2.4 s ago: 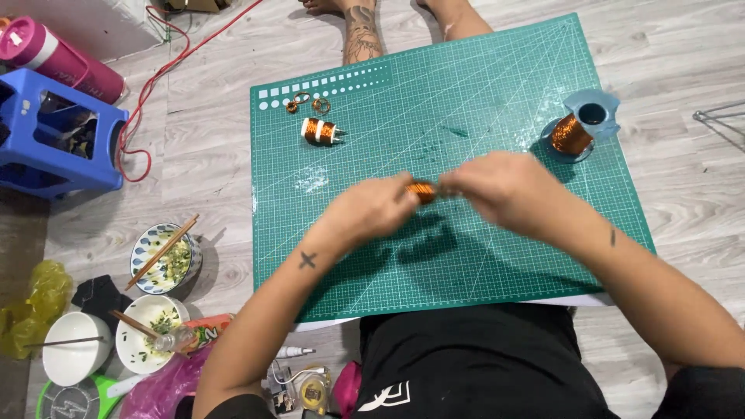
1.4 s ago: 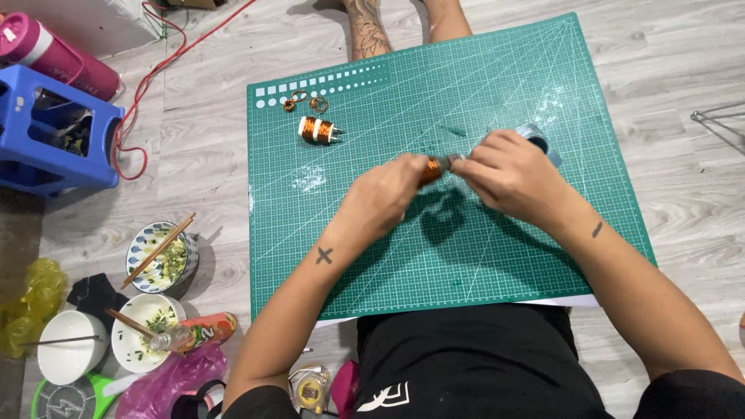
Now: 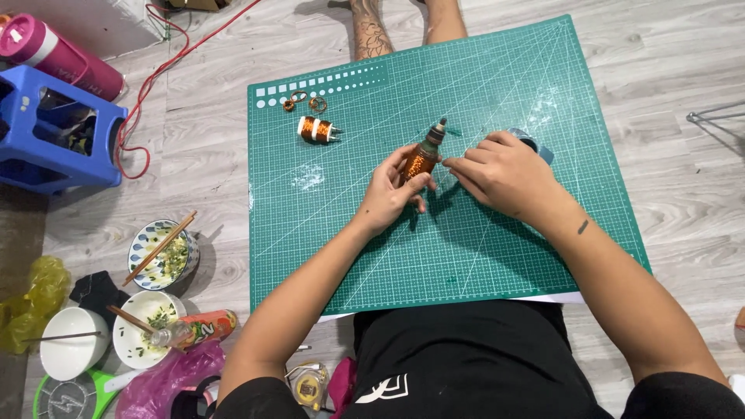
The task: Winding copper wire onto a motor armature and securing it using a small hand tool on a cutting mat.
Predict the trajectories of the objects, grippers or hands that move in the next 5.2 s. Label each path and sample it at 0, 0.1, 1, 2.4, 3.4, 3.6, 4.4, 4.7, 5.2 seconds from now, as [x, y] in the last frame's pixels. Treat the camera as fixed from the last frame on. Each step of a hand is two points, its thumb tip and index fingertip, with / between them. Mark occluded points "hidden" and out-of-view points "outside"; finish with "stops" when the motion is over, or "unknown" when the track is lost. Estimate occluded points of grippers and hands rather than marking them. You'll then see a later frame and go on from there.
copper-wound motor armature: [420, 162] [422, 163] [420, 163] [435, 189] [436, 184] [435, 186] [442, 207] [438, 199] [429, 184]
blue spool of copper wire: [532, 147] [532, 147] [532, 147] [532, 147] [532, 147] [532, 147] hidden hidden [474, 186]
left hand: [426, 173]/[426, 143] [428, 178]/[426, 145] [427, 178]/[421, 149] [439, 197]/[442, 164] [422, 200]/[431, 167] [415, 194]/[430, 168] [424, 201]/[450, 183] [431, 207]/[452, 178] [432, 199]/[440, 165]
right hand: [453, 166]/[457, 163] [455, 164]/[458, 161] [459, 174]/[454, 172] [469, 165]/[460, 159] [453, 178]/[452, 178] [450, 181]/[454, 181] [455, 186]/[459, 183] [457, 180]/[459, 177] [466, 182]/[473, 174]

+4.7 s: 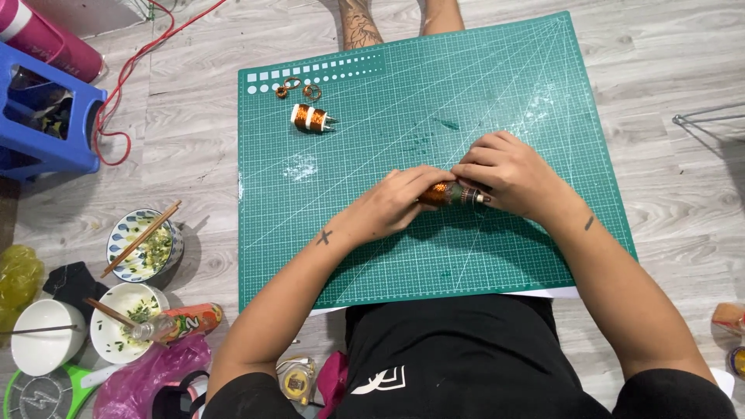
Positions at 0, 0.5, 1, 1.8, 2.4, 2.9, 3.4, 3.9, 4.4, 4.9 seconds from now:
copper-wound motor armature: [438, 193] [429, 178] [418, 162] [416, 156] [379, 131] [358, 115] [271, 92] [251, 93] stops
blue spool of copper wire: hidden [478, 180] [476, 183] [474, 182] [467, 171] [468, 180] [475, 164] [455, 185] stops
left hand: [429, 202]/[452, 172] [431, 193]/[440, 159] [425, 179]/[422, 146] [421, 167]/[424, 146] [387, 141]/[388, 122] [366, 124]/[366, 106] [287, 95]/[281, 81] [264, 92]/[264, 86] [269, 93]/[267, 86] [270, 94]/[269, 87]
right hand: [457, 175]/[459, 172] [465, 177]/[473, 170] [465, 177]/[464, 164] [466, 191]/[464, 160] [472, 190]/[487, 168] [472, 189]/[496, 183] [478, 171]/[496, 165] [484, 164]/[469, 182] [469, 182]/[461, 174] [484, 176]/[474, 172]

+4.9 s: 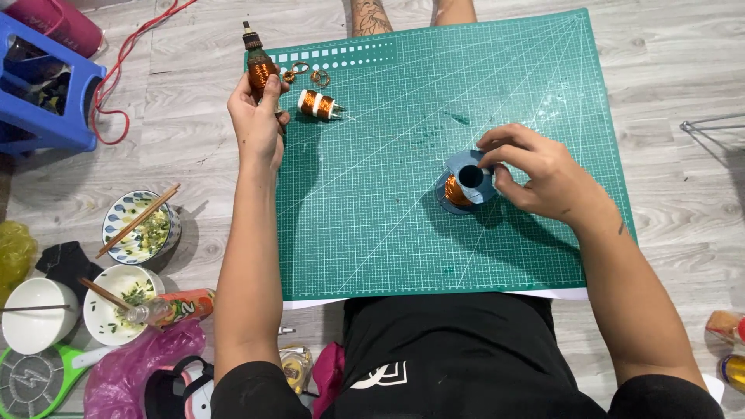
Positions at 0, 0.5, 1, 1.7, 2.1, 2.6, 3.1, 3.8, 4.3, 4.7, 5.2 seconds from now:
copper-wound motor armature: [262, 72] [265, 73] [265, 75] [269, 75] [271, 76] [273, 77] [271, 77] [268, 75] [254, 73] [233, 72] [139, 71]
blue spool of copper wire: [464, 183] [465, 183] [464, 183] [466, 185] [465, 184] [465, 183] [467, 184] [470, 193] [469, 188] [495, 167] [508, 163]
left hand: [277, 75]/[276, 66] [280, 75]/[279, 68] [281, 76]/[280, 71] [284, 79]/[283, 71] [287, 80]/[284, 74] [286, 80]/[285, 73] [287, 79]/[286, 73] [284, 78]/[283, 74] [268, 75]/[266, 69] [249, 71]/[245, 63] [154, 66]/[154, 62]
right hand: [498, 171]/[488, 167] [490, 176]/[495, 170] [494, 181]/[497, 175] [499, 184]/[496, 171] [497, 185]/[483, 176] [495, 184]/[484, 178] [494, 176]/[483, 176] [514, 158]/[500, 162] [476, 200]/[484, 196] [504, 185]/[515, 160] [543, 157]/[552, 151]

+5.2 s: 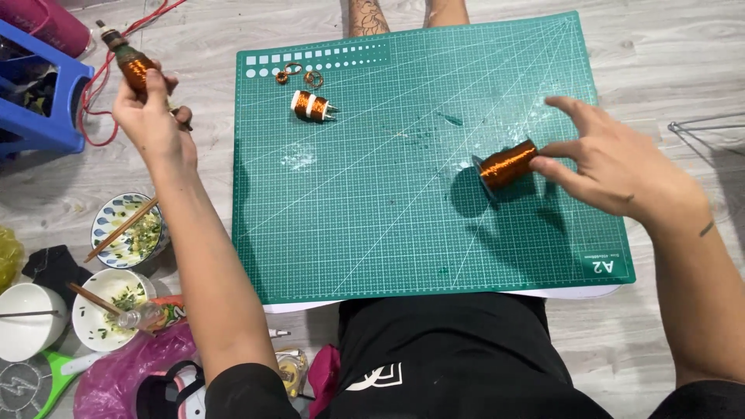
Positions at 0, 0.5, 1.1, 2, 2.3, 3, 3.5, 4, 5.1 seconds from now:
copper-wound motor armature: [138, 72] [142, 77] [237, 68] [398, 125] [391, 123] [402, 142] [423, 159] [434, 171] [413, 151]
blue spool of copper wire: [505, 166] [483, 168] [532, 128] stops
left hand: [153, 67]/[153, 63] [155, 74]/[157, 70] [257, 67]/[248, 45] [405, 151]/[404, 100] [399, 145]/[394, 106] [401, 158]/[400, 122] [409, 165]/[421, 137] [422, 167]/[437, 149] [403, 153]/[416, 127]
right hand: [539, 161]/[548, 155] [497, 178]/[509, 164] [498, 207]/[496, 182] [427, 146]/[435, 88] [423, 148]/[408, 137] [439, 150]/[422, 147] [447, 137]/[437, 133] [450, 133]/[441, 129] [433, 154]/[424, 151]

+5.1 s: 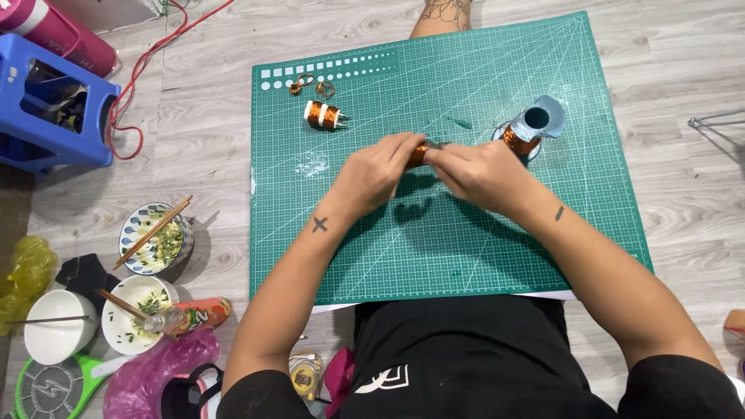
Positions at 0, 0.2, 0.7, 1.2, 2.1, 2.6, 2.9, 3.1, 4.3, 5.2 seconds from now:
copper-wound motor armature: [418, 154] [432, 168] [422, 160] [426, 155] [442, 177] [416, 145] [404, 133] [399, 131] [334, 100] [229, 88]
blue spool of copper wire: [529, 129] [529, 129] [529, 129] [529, 129] [529, 129] [529, 129] [529, 129] [498, 145] [483, 145] [512, 137]
left hand: [408, 155]/[420, 130] [424, 165]/[433, 144] [414, 157]/[428, 138] [407, 159]/[422, 140] [432, 177]/[449, 153] [427, 161]/[422, 120] [415, 151]/[403, 112] [411, 147]/[399, 110] [352, 107]/[333, 81] [247, 84]/[238, 75]
right hand: [438, 155]/[428, 153] [453, 135]/[439, 132] [443, 160]/[433, 161] [432, 168]/[435, 168] [450, 144]/[455, 146] [469, 128]/[469, 135] [519, 105]/[522, 122] [499, 116]/[506, 127] [488, 123]/[509, 144] [516, 98]/[533, 109]

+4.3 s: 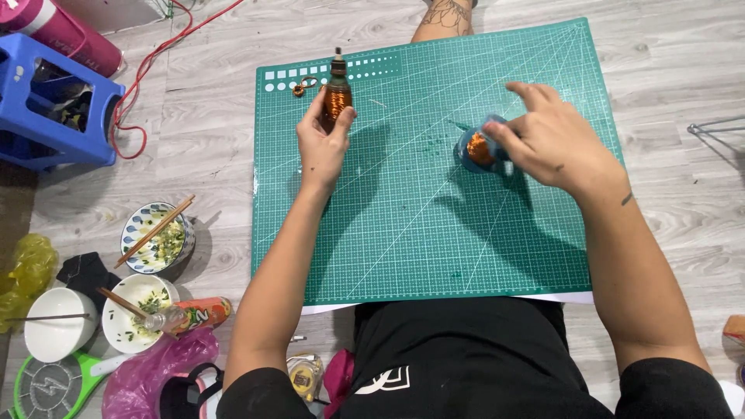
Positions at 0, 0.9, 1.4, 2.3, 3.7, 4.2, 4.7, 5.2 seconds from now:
copper-wound motor armature: [338, 101] [233, 88] [246, 84] [394, 133] [452, 186] [406, 139] [440, 170] [433, 169]
blue spool of copper wire: [484, 147] [514, 139] [505, 166] [519, 115] stops
left hand: [354, 108]/[336, 82] [251, 84]/[243, 75] [264, 84]/[253, 73] [401, 148]/[397, 103] [439, 178]/[456, 159] [405, 148]/[408, 116] [432, 170]/[437, 149] [428, 169]/[436, 143]
right hand: [490, 125]/[511, 146] [517, 101]/[535, 112] [491, 167]/[523, 143] [422, 169]/[420, 112] [467, 123]/[458, 127] [429, 175]/[419, 171] [459, 139]/[452, 144] [444, 158]/[445, 162]

